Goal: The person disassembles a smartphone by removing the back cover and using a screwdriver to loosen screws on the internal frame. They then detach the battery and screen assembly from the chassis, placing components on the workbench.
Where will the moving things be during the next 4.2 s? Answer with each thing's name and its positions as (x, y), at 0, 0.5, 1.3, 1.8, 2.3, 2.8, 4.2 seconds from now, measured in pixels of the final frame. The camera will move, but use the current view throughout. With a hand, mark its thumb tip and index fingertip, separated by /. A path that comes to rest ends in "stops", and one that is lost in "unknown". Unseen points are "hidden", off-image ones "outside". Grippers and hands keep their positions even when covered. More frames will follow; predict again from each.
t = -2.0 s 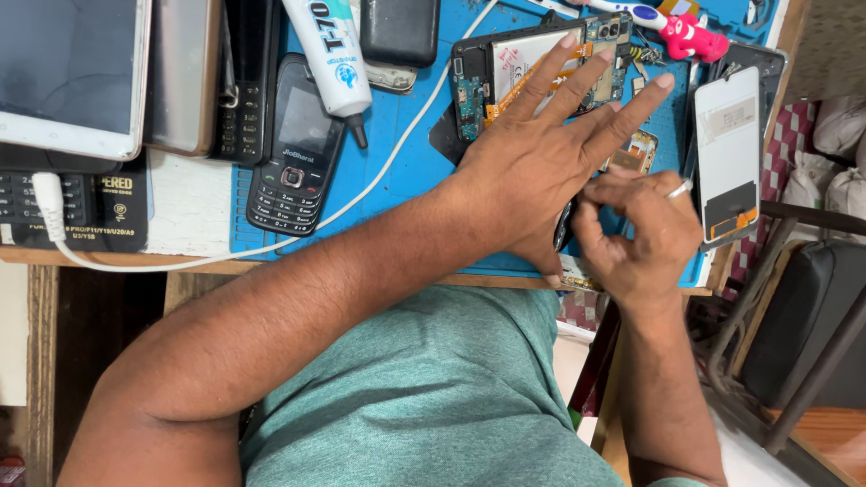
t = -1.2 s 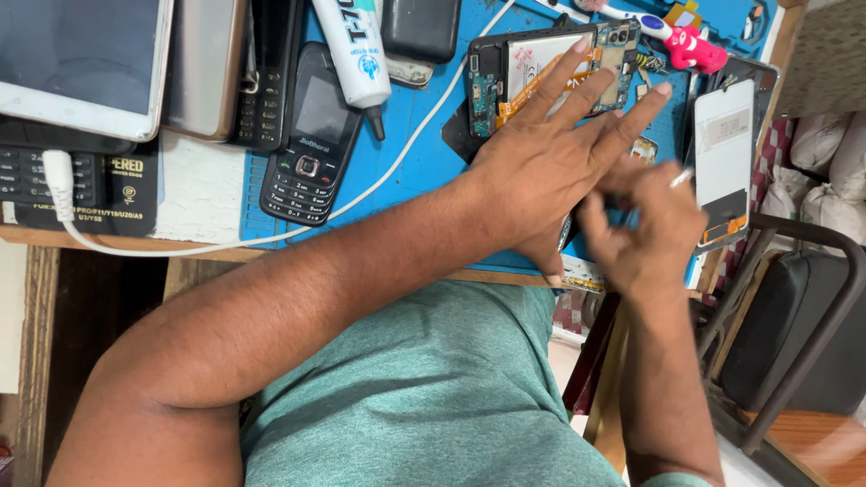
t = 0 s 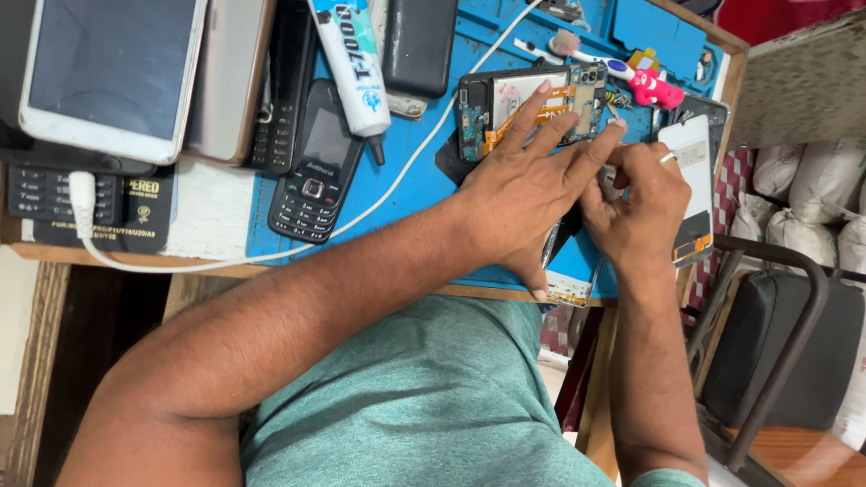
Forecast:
phone middle frame: (579, 233) (578, 237) (580, 235) (602, 237) (605, 237) (557, 257) (528, 217)
left hand: (534, 291)/(615, 119) (534, 294)/(619, 126) (522, 255)/(589, 172) (545, 264)/(619, 158) (568, 237)/(608, 146) (462, 225)/(565, 179) (437, 265)/(575, 169)
right hand: (587, 167)/(605, 165) (581, 213)/(592, 207) (622, 263)/(637, 266) (624, 288)/(643, 289) (630, 293)/(647, 289) (590, 302)/(603, 317) (594, 240)/(600, 237)

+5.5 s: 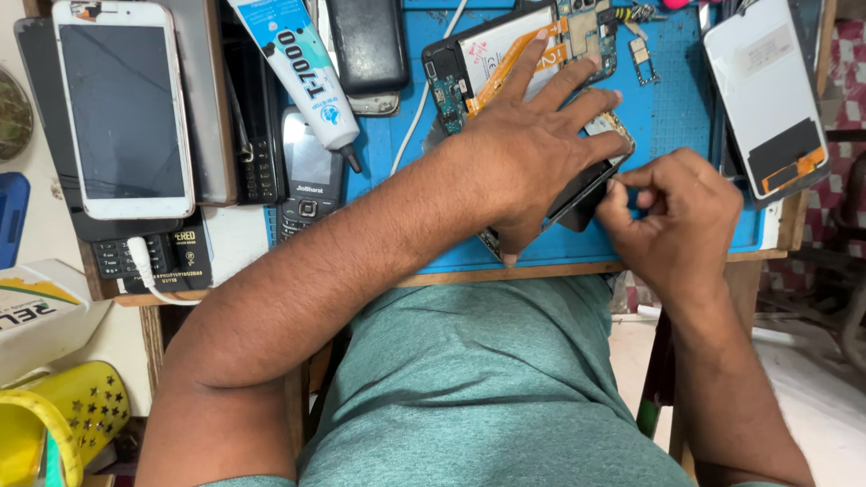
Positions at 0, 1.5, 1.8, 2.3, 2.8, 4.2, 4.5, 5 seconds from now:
left hand: (502, 261)/(622, 145) (505, 258)/(642, 88) (507, 260)/(648, 87) (509, 256)/(647, 84) (509, 251)/(654, 77) (513, 255)/(644, 80) stops
right hand: (612, 184)/(626, 191) (643, 163)/(652, 169) (649, 156)/(660, 164) (621, 181)/(635, 188) (638, 166)/(649, 175) (643, 157)/(654, 166) (572, 224)/(584, 230) (580, 208)/(592, 217)

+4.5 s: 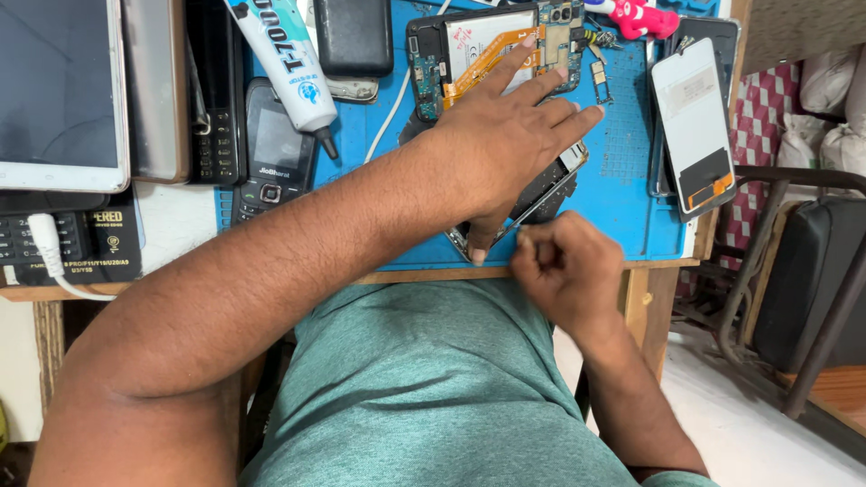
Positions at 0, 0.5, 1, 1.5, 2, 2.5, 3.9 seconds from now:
phone middle frame: (521, 189) (523, 186) (522, 187) (529, 174) (565, 162) (568, 160) (561, 159)
left hand: (469, 257)/(597, 104) (467, 252)/(599, 106) (466, 256)/(595, 121) (477, 225)/(528, 164) (499, 228)/(495, 218) (513, 236)/(518, 210) (505, 248)/(503, 218)
right hand: (526, 229)/(537, 235) (534, 214)/(545, 222) (555, 223)/(561, 230) (532, 230)/(540, 228) (529, 236)/(537, 240) (531, 235)/(542, 247) (532, 238)/(547, 251)

